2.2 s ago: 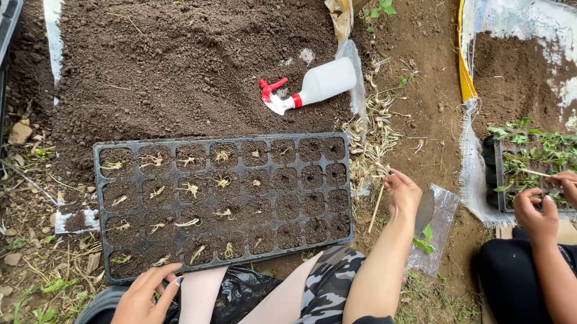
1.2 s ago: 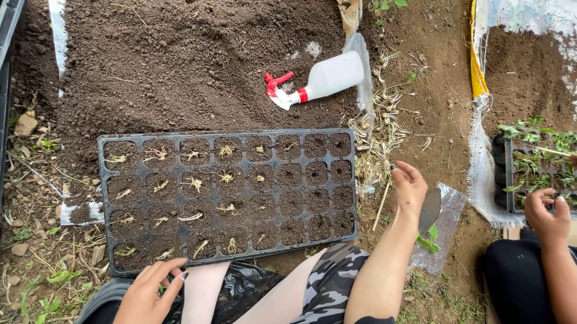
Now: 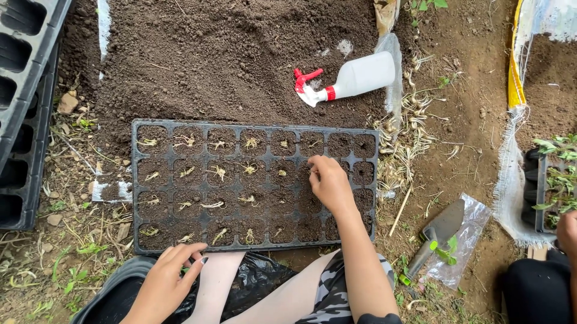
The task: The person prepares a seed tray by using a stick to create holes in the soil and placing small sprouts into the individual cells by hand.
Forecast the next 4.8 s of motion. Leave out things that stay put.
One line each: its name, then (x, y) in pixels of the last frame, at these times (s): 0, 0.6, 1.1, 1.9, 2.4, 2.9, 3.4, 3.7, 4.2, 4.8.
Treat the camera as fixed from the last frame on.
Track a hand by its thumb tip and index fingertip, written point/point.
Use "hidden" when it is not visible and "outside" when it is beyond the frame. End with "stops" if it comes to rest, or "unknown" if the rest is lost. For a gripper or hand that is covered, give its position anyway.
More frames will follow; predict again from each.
small pale sprout: hidden hidden hidden (389, 184) (368, 178) (310, 201) stops
pale sprout with stringy roots: hidden hidden hidden (383, 181) (353, 175) (353, 175) (353, 175) (353, 175) (353, 175) (359, 177)
right hand: (315, 173)/(309, 164) (340, 167)/(343, 159) (385, 186)/(384, 182) (386, 188)/(384, 182) (365, 184)/(364, 173) (315, 202)/(313, 202) (315, 204)/(313, 206) (308, 206)/(307, 199) (364, 169)/(371, 169) (362, 172)/(361, 170)

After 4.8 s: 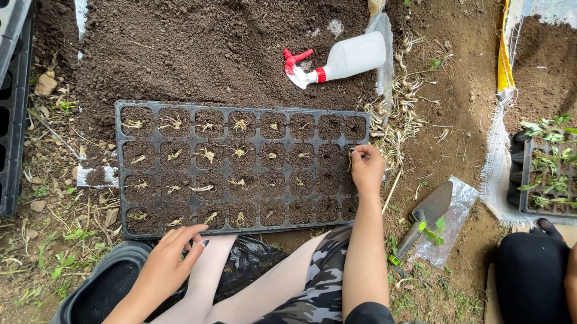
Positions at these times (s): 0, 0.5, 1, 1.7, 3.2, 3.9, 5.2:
pale sprout with stringy roots: (351, 157) (359, 167) (300, 212) (297, 210) (305, 213) stops
left hand: (201, 246)/(207, 229) (200, 246)/(206, 229) (201, 246)/(207, 229) (200, 246)/(207, 230) (193, 244)/(199, 230) (186, 241)/(188, 227) (169, 246)/(175, 233)
right hand: (353, 153)/(353, 151) (359, 159)/(364, 155) (307, 213)/(302, 212) (306, 212)/(299, 203) (385, 178)/(381, 176) (399, 175)/(406, 158) (345, 135)/(346, 129)

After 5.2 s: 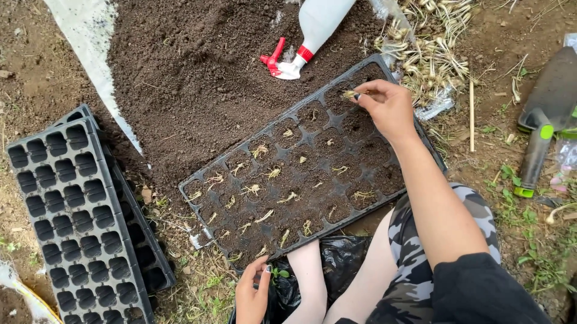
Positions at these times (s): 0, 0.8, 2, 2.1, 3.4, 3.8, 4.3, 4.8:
long pale sprout: hidden hidden hidden (443, 60) (360, 128) stops
right hand: (357, 97)/(354, 91) (344, 97)/(340, 92) (436, 69)/(436, 62) (445, 64)/(440, 58) (369, 128)/(367, 130) (364, 127)/(359, 118) (451, 84)/(436, 62) (447, 70)/(443, 58)

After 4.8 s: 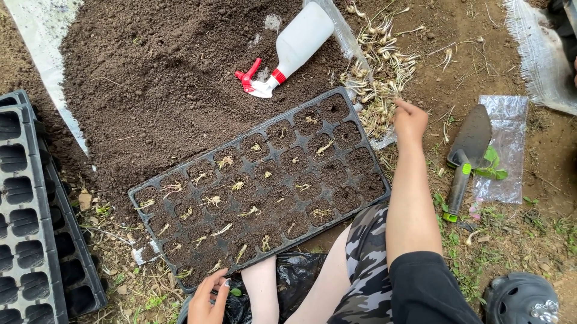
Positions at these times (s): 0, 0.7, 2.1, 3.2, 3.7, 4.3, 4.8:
small pale sprout: hidden (346, 160) hidden hidden (335, 173) stops
left hand: (226, 284)/(227, 270) (228, 285)/(229, 271) (229, 283)/(231, 269) (230, 276)/(235, 261) (277, 281)/(284, 272) (282, 286)/(288, 278) (281, 281)/(277, 284)
right hand: (397, 110)/(394, 99) (351, 160)/(346, 160) (342, 174)/(334, 178) (333, 164)/(349, 166) (285, 271)/(300, 269) (285, 278)/(298, 272) (289, 277)/(298, 273)

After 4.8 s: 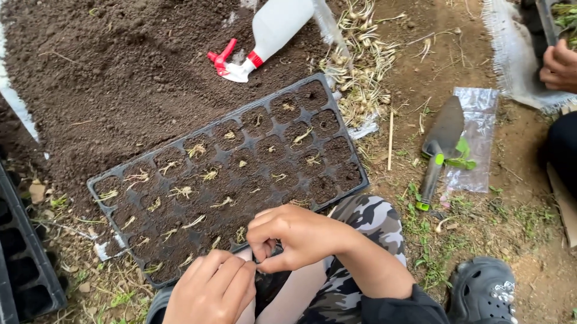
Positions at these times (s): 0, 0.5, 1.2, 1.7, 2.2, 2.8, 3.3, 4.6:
left hand: (251, 268)/(247, 270) (259, 274)/(256, 272) (252, 269)/(244, 282) (224, 275)/(218, 283) (230, 273)/(225, 293) (227, 276)/(222, 294) (224, 277)/(222, 294) (229, 272)/(228, 278)
right hand: (260, 263)/(268, 259) (270, 267)/(272, 262) (264, 269)/(265, 262) (375, 112)/(369, 107) (386, 116)/(389, 102) (325, 181)/(322, 164) (332, 182)/(327, 176) (345, 117)/(359, 127)

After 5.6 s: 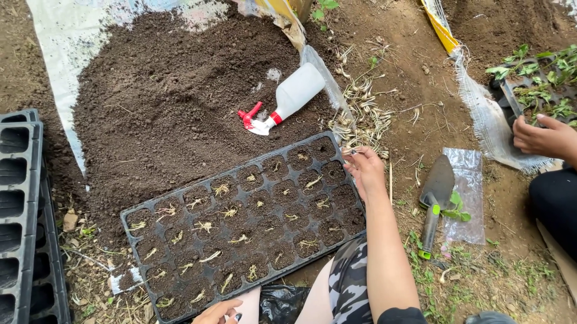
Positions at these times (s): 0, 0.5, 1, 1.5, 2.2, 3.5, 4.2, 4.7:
small pale sprout: (350, 153) (343, 160) (315, 188) (369, 155) (334, 151) (322, 145) stops
right hand: (353, 154)/(353, 151) (346, 160)/(348, 155) (322, 188)/(315, 185) (368, 159)/(371, 147) (336, 155)/(337, 150) (363, 159)/(363, 145) (370, 152)/(367, 145) (384, 168)/(384, 156)

